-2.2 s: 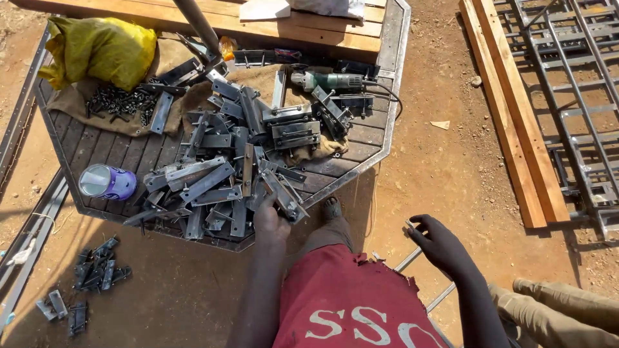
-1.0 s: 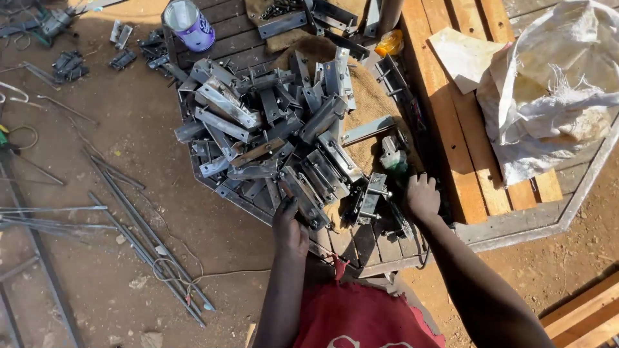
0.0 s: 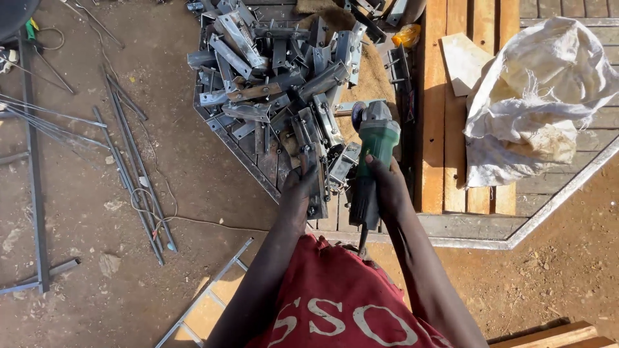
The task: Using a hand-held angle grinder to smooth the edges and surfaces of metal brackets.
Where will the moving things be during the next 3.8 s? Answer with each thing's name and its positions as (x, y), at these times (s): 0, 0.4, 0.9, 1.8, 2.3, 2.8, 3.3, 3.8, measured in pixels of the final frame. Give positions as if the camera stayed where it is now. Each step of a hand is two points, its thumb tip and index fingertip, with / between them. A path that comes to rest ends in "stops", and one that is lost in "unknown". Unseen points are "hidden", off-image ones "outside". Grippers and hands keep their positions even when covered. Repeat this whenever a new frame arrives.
green angle grinder: (373, 159) (371, 135) (376, 152) (397, 230) (399, 231) (420, 237) (419, 235) (415, 236)
metal bracket with bolts: (314, 179) (329, 186) (336, 208) (340, 211) (318, 200) (314, 210) (326, 207) (316, 220)
left hand: (316, 172)/(312, 174) (349, 197)/(329, 175) (339, 209)/(332, 185) (336, 223)/(337, 211) (316, 200)/(313, 195) (317, 226)/(301, 213) (317, 202)/(316, 200) (326, 215)/(311, 214)
right hand: (362, 152)/(367, 157) (367, 126)/(363, 126) (370, 155)/(369, 147) (389, 257)/(406, 230) (383, 257)/(401, 235) (410, 255)/(428, 238) (405, 259)/(421, 242) (403, 262)/(419, 243)

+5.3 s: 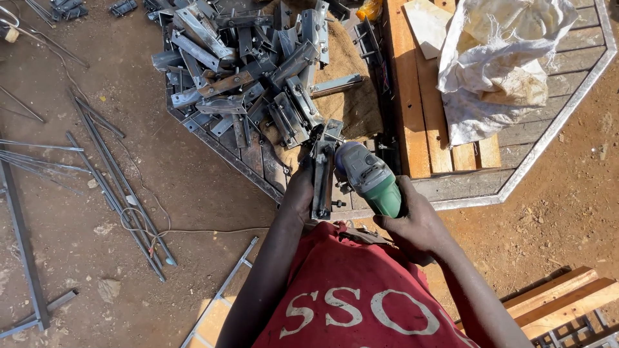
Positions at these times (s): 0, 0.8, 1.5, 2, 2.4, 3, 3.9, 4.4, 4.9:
green angle grinder: (378, 189) (388, 176) (375, 204) (372, 205) (370, 204) (370, 208) (369, 215) (369, 218) (374, 209)
metal bracket with bolts: (323, 182) (333, 182) (317, 161) (314, 164) (313, 166) (314, 169) (302, 162) (298, 157) (311, 180)
left hand: (309, 162)/(325, 169) (321, 159)/(318, 162) (304, 142)/(312, 143) (305, 145)/(311, 149) (305, 149)/(314, 152) (303, 151)/(309, 155) (290, 146)/(296, 146) (281, 143)/(285, 141) (292, 159)/(306, 162)
right hand: (378, 220)/(387, 186) (383, 207)/(394, 181) (381, 239)/(384, 202) (382, 241)/(384, 204) (381, 241)/(384, 205) (381, 246)/(383, 207) (377, 250)/(381, 216) (373, 255)/(376, 218) (380, 246)/(383, 208)

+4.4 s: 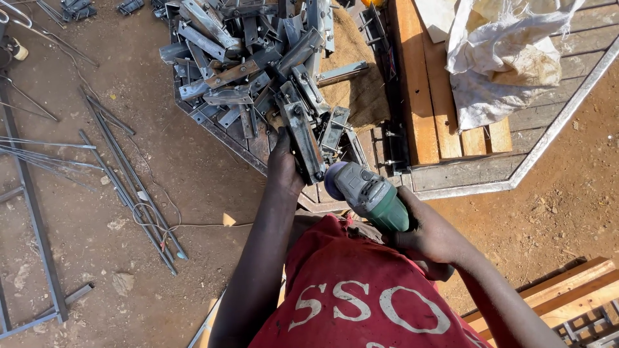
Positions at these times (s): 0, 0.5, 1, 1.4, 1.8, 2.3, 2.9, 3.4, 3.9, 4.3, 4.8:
green angle grinder: (377, 201) (383, 192) (381, 198) (408, 201) (459, 255) (464, 268) (458, 237) (423, 195) (423, 200) (411, 206) (386, 198)
metal bracket with bolts: (306, 142) (319, 164) (326, 193) (336, 208) (363, 187) (390, 146) stops
metal bracket with bolts: (334, 129) (334, 129) (334, 129) (334, 129) (334, 129) (334, 129) (331, 128) (293, 129) (308, 150) (334, 165) (331, 180)
left hand: (289, 129)/(292, 127) (300, 145)/(313, 148) (310, 168)/(325, 172) (326, 182)/(337, 191) (364, 165)/(350, 170) (351, 154)/(341, 168) (336, 162)/(335, 160) (299, 160)/(303, 141) (297, 138)/(313, 132) (320, 146)/(330, 145) (321, 157)/(331, 154)
right hand: (382, 237)/(385, 202) (389, 228)/(392, 191) (387, 235)/(394, 205) (404, 232)/(416, 205) (428, 267)/(446, 260) (450, 285)/(463, 272) (448, 262)/(461, 239) (417, 222)/(426, 196) (422, 230)/(440, 195) (402, 244)/(421, 199) (376, 240)/(379, 202)

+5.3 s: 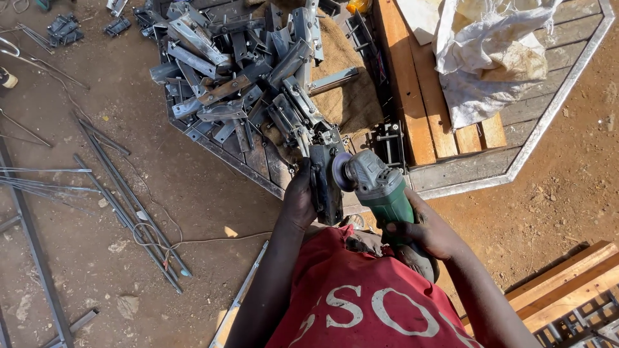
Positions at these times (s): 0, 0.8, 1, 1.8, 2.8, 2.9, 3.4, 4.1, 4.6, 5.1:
green angle grinder: (385, 196) (380, 197) (382, 202) (379, 209) (391, 194) (383, 198) (413, 182) (364, 210) (358, 217) (362, 221)
metal bracket with bolts: (325, 184) (327, 192) (326, 200) (325, 201) (322, 211) (321, 213) (292, 217) (305, 198) stops
left hand: (311, 162)/(321, 158) (314, 165)/(327, 164) (317, 171)/(329, 170) (314, 174)/(327, 174) (315, 187)/(318, 199) (318, 187)/(318, 199) (289, 188)/(295, 202) (298, 176)/(304, 183) (296, 178)/(303, 184) (304, 178)/(311, 182)
right hand: (383, 235)/(378, 203) (382, 229)/(374, 192) (386, 236)/(379, 198) (384, 247)/(375, 201) (389, 231)/(397, 187) (384, 237)/(392, 194) (409, 223)/(415, 180) (364, 246)/(371, 209) (362, 255)/(364, 219) (372, 256)/(371, 217)

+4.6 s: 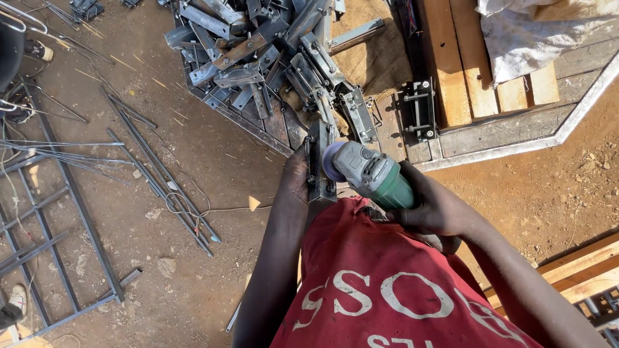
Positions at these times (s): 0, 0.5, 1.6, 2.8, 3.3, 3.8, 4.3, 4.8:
green angle grinder: (377, 180) (382, 184) (378, 182) (384, 190) (383, 167) stops
metal bracket with bolts: (320, 162) (324, 164) (321, 164) (301, 139) (310, 145) (294, 133) (311, 131) (309, 129)
left hand: (313, 141)/(320, 147) (321, 141)/(328, 146) (312, 149)/(320, 151) (281, 123)/(293, 121) (293, 126)/(304, 127) (265, 118)/(272, 113) (311, 127)/(309, 140) (311, 125)/(308, 138)
right hand: (380, 219)/(384, 183) (391, 220)/(391, 181) (388, 218)/(387, 181) (394, 217)/(377, 179) (385, 206)/(387, 174) (388, 204)/(397, 169) (393, 204)/(401, 168) (392, 202)/(400, 168)

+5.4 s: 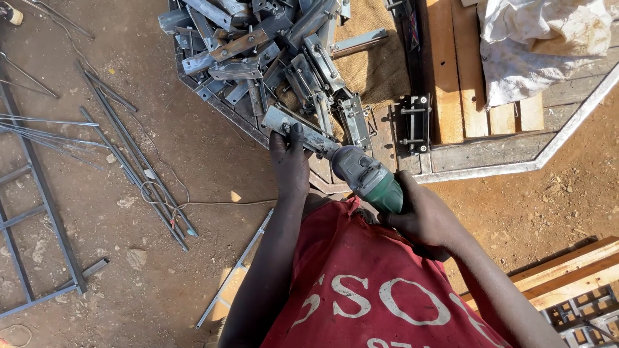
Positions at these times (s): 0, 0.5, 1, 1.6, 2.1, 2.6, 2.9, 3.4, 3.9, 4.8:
green angle grinder: (372, 183) (377, 163) (330, 116) (388, 130) (400, 122) (396, 135) (392, 129) (386, 128) (386, 127) (388, 117)
metal bracket with bolts: (300, 132) (264, 114) (284, 128) (337, 132) (352, 140) (353, 150) (348, 138) (339, 126) (341, 138) (339, 148)
left hand: (297, 124)/(295, 134) (257, 96)/(263, 111) (263, 102)/(276, 101) (280, 115)/(325, 114) (305, 113)/(353, 122) (306, 116)/(337, 125) (298, 99)/(349, 118) (287, 97)/(343, 110) (289, 108)/(342, 119) (310, 106)/(349, 125)
right hand: (383, 219)/(390, 183) (377, 196)/(390, 170) (315, 149)/(338, 125) (393, 166)/(403, 137) (407, 156)/(414, 132) (416, 169)/(411, 136) (407, 167)/(402, 138) (401, 157)/(401, 132) (404, 156)/(408, 131) (406, 150)/(411, 123)

